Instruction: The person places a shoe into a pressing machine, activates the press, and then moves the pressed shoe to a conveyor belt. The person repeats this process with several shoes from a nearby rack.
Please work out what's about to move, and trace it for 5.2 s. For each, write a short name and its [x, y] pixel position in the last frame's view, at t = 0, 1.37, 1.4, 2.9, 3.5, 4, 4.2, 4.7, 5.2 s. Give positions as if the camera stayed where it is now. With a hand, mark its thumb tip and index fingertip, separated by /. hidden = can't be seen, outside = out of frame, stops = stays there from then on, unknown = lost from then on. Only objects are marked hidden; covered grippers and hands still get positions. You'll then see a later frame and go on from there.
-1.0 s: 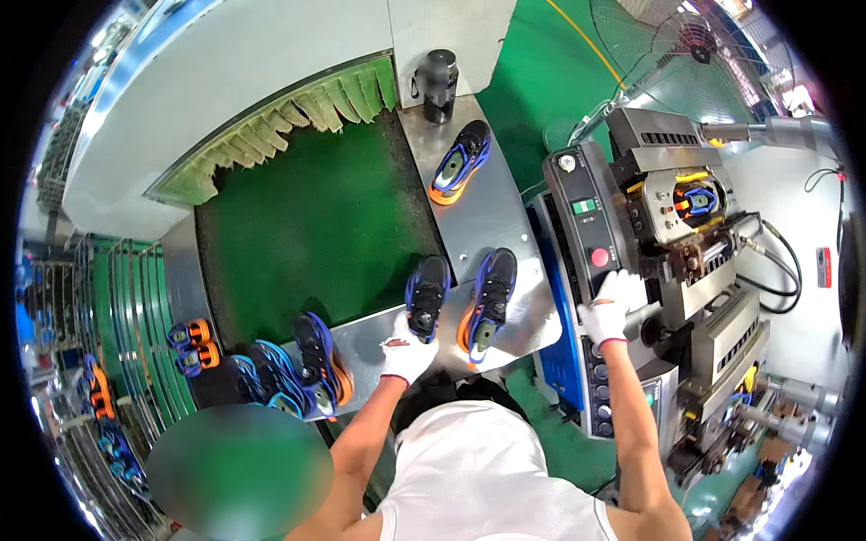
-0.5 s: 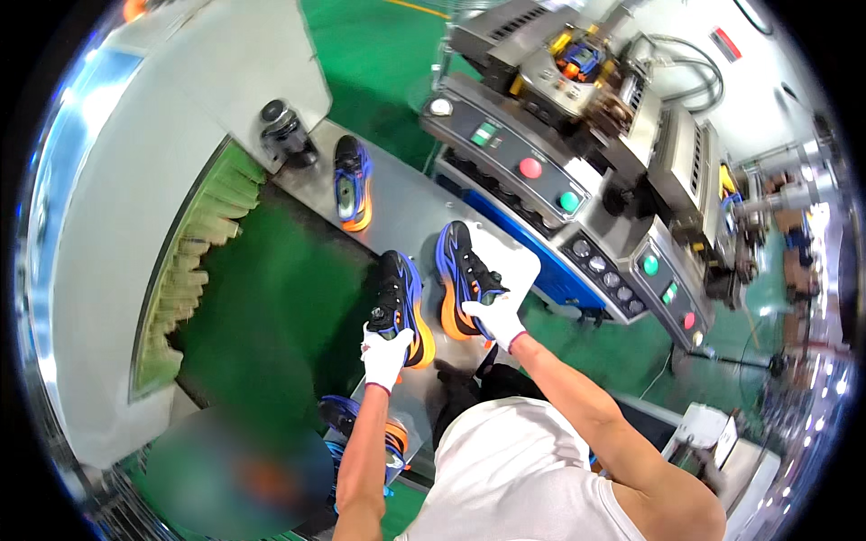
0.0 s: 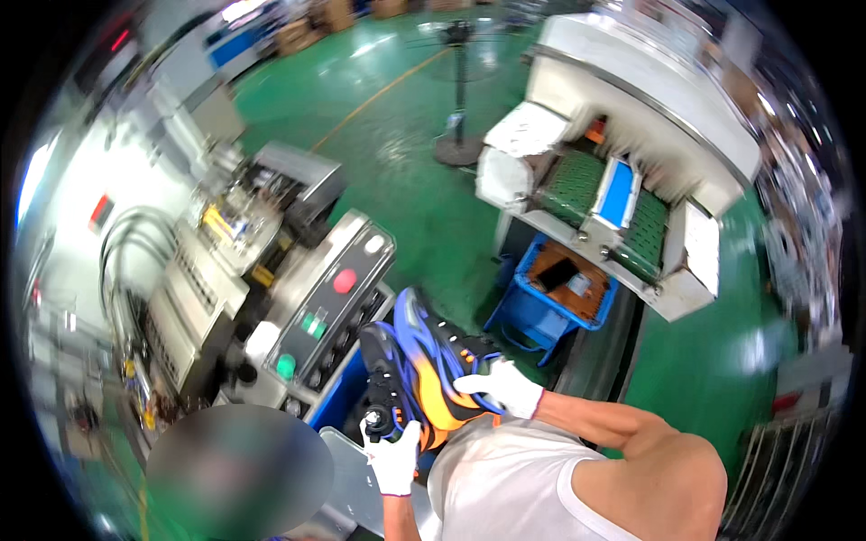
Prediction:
black, blue and orange sneaker: [387, 379] hidden hidden hidden [639, 158] [639, 158] [639, 158] [639, 158] hidden
black, blue and orange sneaker: [440, 362] hidden hidden hidden [692, 207] [692, 207] [692, 207] [692, 207] hidden
black, blue and orange sneaker: hidden hidden hidden outside [314, 404] [420, 251] [433, 243] [309, 181] [301, 200]
black, blue and orange sneaker: hidden hidden hidden hidden [264, 203] [286, 186] [294, 193] [250, 237] [348, 466]
left hand: [425, 419]/[390, 410] outside outside outside [316, 407]/[280, 385] [300, 192]/[275, 206] [301, 199]/[286, 206] [270, 290]/[260, 284] [368, 471]/[367, 493]
right hand: [468, 379]/[469, 368] [442, 324]/[428, 313] [435, 332]/[422, 319] [400, 434]/[393, 425] [359, 405]/[336, 389] [462, 291]/[456, 264] [472, 284]/[472, 255] [330, 192]/[327, 190] [292, 204]/[298, 196]

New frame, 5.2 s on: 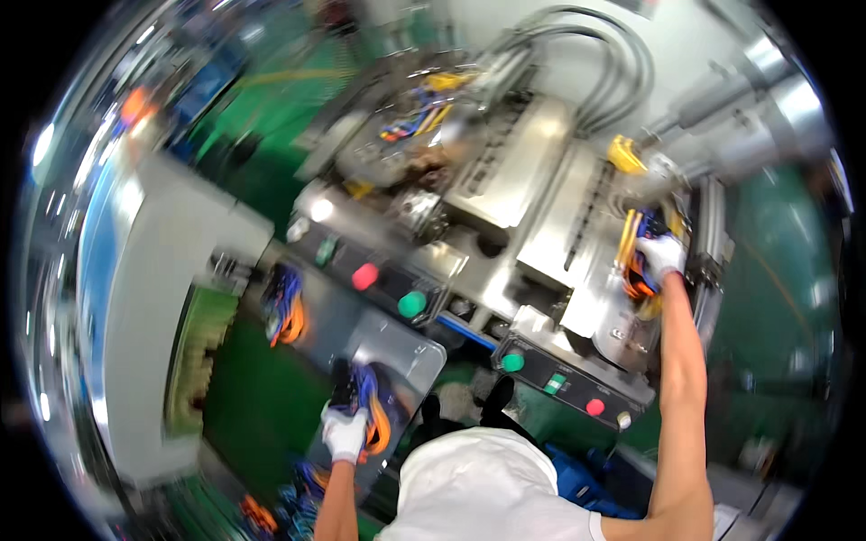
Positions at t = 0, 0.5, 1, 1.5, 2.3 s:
black, blue and orange sneaker: [645, 254] [643, 276] hidden hidden hidden
black, blue and orange sneaker: [365, 404] [361, 370] [389, 373] [418, 368] [376, 366]
left hand: [366, 414]/[341, 409] [399, 396]/[377, 379] [224, 332]/[224, 327] [224, 337]/[221, 341] [265, 388]/[255, 384]
right hand: [639, 242]/[647, 243] [530, 338]/[560, 298] [404, 399]/[415, 385] [410, 397]/[415, 371] [389, 392]/[401, 378]

